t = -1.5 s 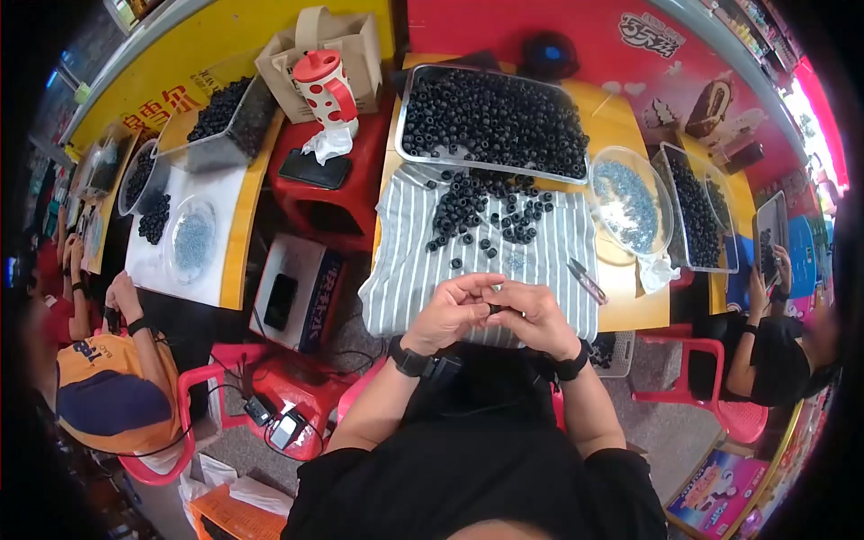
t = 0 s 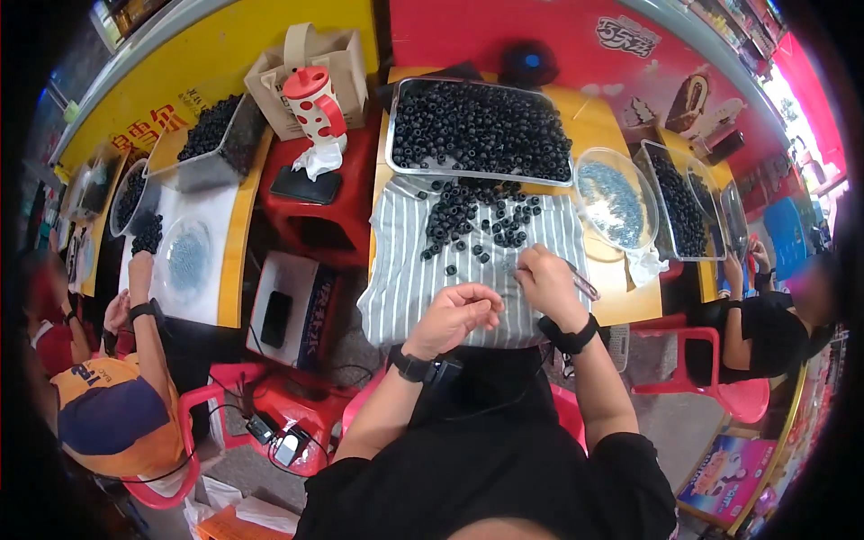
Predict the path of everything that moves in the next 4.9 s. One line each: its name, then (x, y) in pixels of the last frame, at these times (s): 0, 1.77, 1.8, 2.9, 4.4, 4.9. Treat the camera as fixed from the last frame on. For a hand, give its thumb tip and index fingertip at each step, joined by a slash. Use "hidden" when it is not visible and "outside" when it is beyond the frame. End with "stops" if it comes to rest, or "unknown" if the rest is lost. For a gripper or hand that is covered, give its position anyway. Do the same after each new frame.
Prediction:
small black plastic wheel: hidden hidden hidden hidden (531, 293) (496, 302)
left hand: (485, 304)/(497, 299) (480, 298)/(489, 285) (481, 299)/(489, 286) (477, 299)/(485, 290) (473, 297)/(481, 289) (479, 303)/(489, 290)
right hand: (523, 273)/(523, 269) (504, 306)/(506, 302) (502, 306)/(505, 303) (472, 231)/(469, 231) (535, 300)/(539, 292) (497, 309)/(500, 305)

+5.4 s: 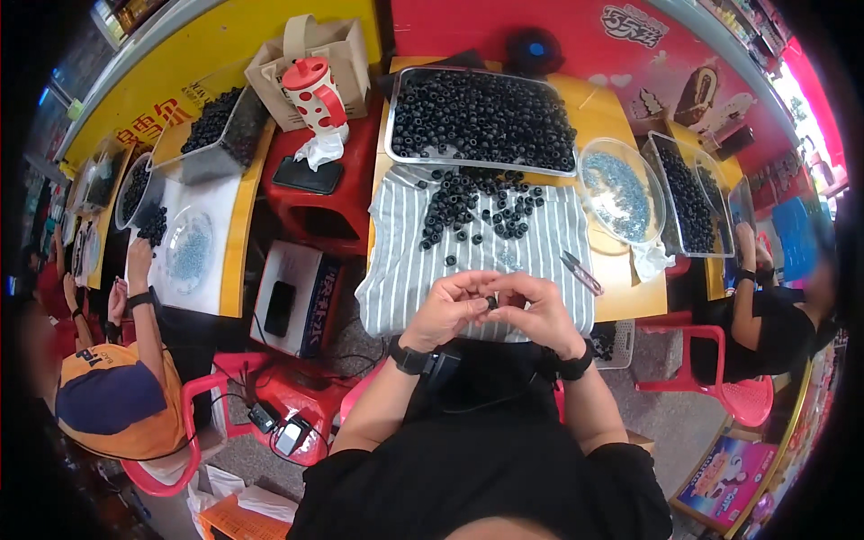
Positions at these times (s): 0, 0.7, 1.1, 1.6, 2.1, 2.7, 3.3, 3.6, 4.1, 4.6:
left hand: (485, 302)/(496, 279) (480, 301)/(496, 275) (375, 493)/(383, 484) outside (432, 406)/(432, 399) (465, 290)/(468, 283) (494, 317)/(504, 306) (481, 283)/(493, 282) (477, 279)/(489, 276) (493, 287)/(500, 282)
right hand: (495, 313)/(493, 298) (561, 282)/(565, 272) (676, 222)/(690, 209) (525, 269)/(526, 256) (493, 242)/(490, 238) (485, 243)/(485, 236) (505, 323)/(507, 314) (526, 276)/(530, 266) (529, 277)/(525, 269) (511, 289)/(505, 280)

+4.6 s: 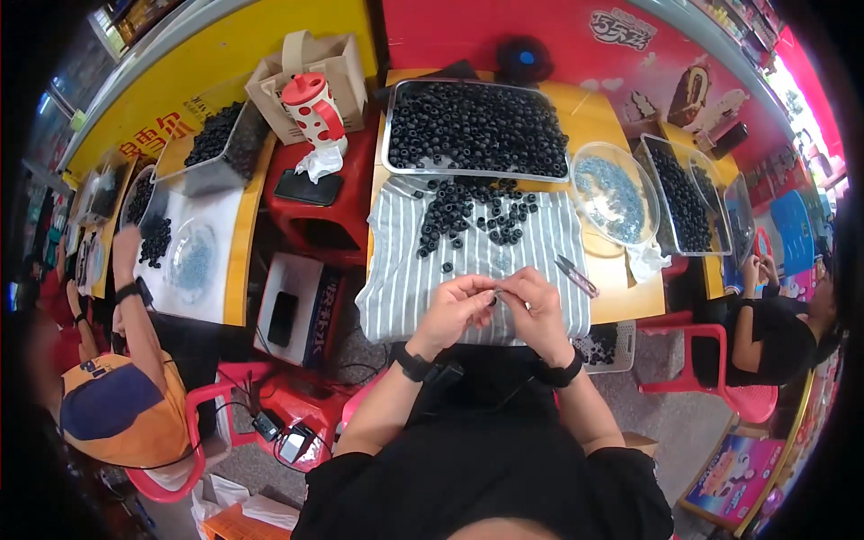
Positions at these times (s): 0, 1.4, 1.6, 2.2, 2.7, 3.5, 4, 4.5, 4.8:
right hand: (506, 294)/(499, 285) (514, 298)/(511, 293) (515, 297)/(512, 292) (514, 298)/(511, 292) (510, 302)/(508, 293) (515, 296)/(515, 292) (508, 285)/(509, 284) (500, 302)/(502, 296) (500, 308)/(504, 303)

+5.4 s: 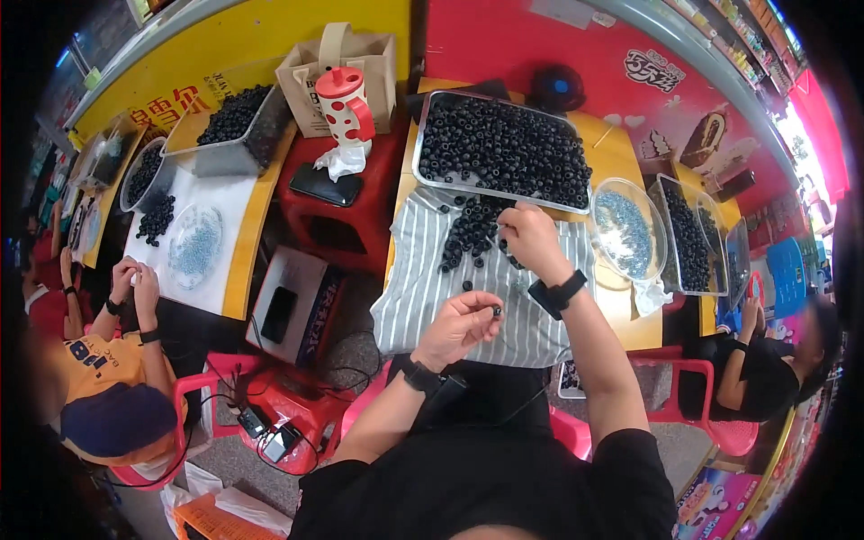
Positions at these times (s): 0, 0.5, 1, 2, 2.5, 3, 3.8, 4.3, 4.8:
small black plastic wheel: (467, 285) (467, 285) (467, 285) (467, 285) (467, 285) (467, 285) (467, 285) (504, 312) (490, 304)
small black plastic wheel: (497, 310) (496, 310) (493, 309) (502, 318) (501, 327) (513, 322) hidden hidden hidden
small black plastic wheel: hidden hidden (531, 312) (508, 320) (508, 328) hidden hidden hidden hidden
left hand: (487, 310)/(497, 302) (486, 311)/(497, 303) (484, 309)/(494, 302) (495, 319)/(505, 311) (497, 325)/(508, 294) (495, 319)/(511, 298) (493, 346)/(493, 353) (495, 312)/(513, 308) (481, 306)/(492, 296)
right hand: (507, 230)/(504, 227) (547, 293)/(547, 289) (542, 313)/(542, 307) (508, 327)/(511, 327) (504, 337)/(498, 321) (522, 327)/(519, 318) (491, 293)/(489, 282) (509, 319)/(509, 305) (513, 306)/(510, 298)

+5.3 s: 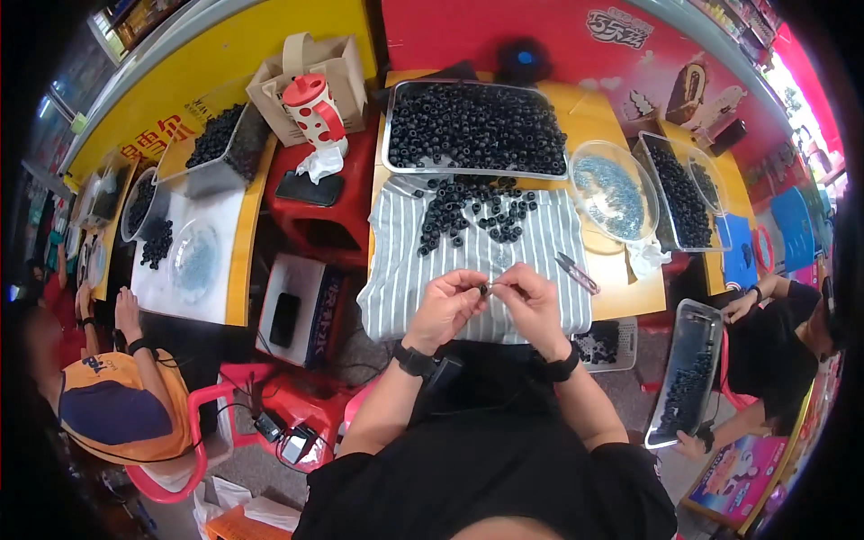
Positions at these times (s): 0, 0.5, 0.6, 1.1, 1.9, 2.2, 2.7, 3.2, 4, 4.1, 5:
right hand: (497, 290)/(499, 288) (487, 294)/(493, 294) (486, 298)/(496, 298) (487, 293)/(489, 288) (517, 265)/(514, 258) (521, 204)/(517, 204) (529, 218)/(523, 217) (499, 300)/(499, 297) (494, 300)/(495, 296) (494, 301)/(495, 297) (489, 312)/(484, 294)

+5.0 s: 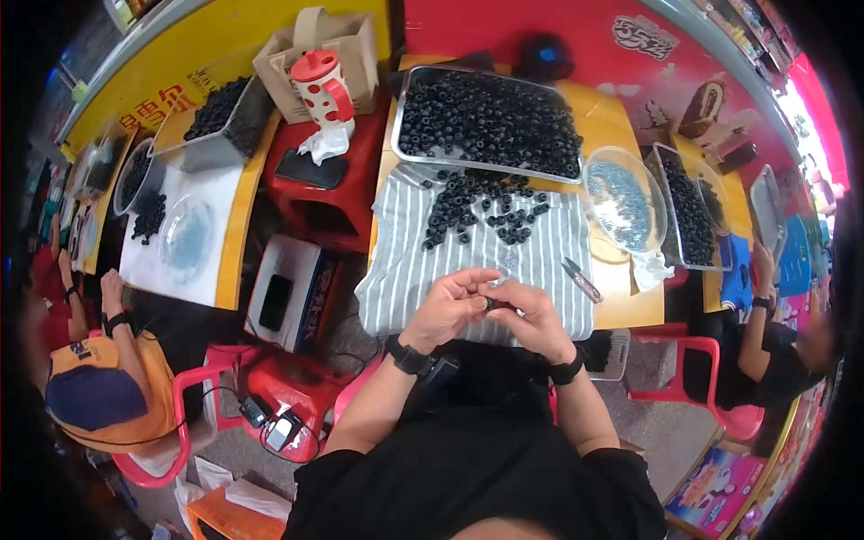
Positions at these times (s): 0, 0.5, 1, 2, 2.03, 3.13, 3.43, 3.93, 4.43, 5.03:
small black plastic wheel: hidden hidden hidden hidden hidden (515, 258) (523, 281) (515, 263) (520, 280) (518, 281)
right hand: (490, 313)/(487, 295) (567, 282)/(570, 269) (579, 252)/(580, 241) (478, 244)/(464, 233) (482, 247)/(470, 237) (514, 263)/(519, 255) (523, 287)/(525, 277) (516, 267)/(518, 261) (544, 283)/(545, 282) (524, 289)/(526, 282)

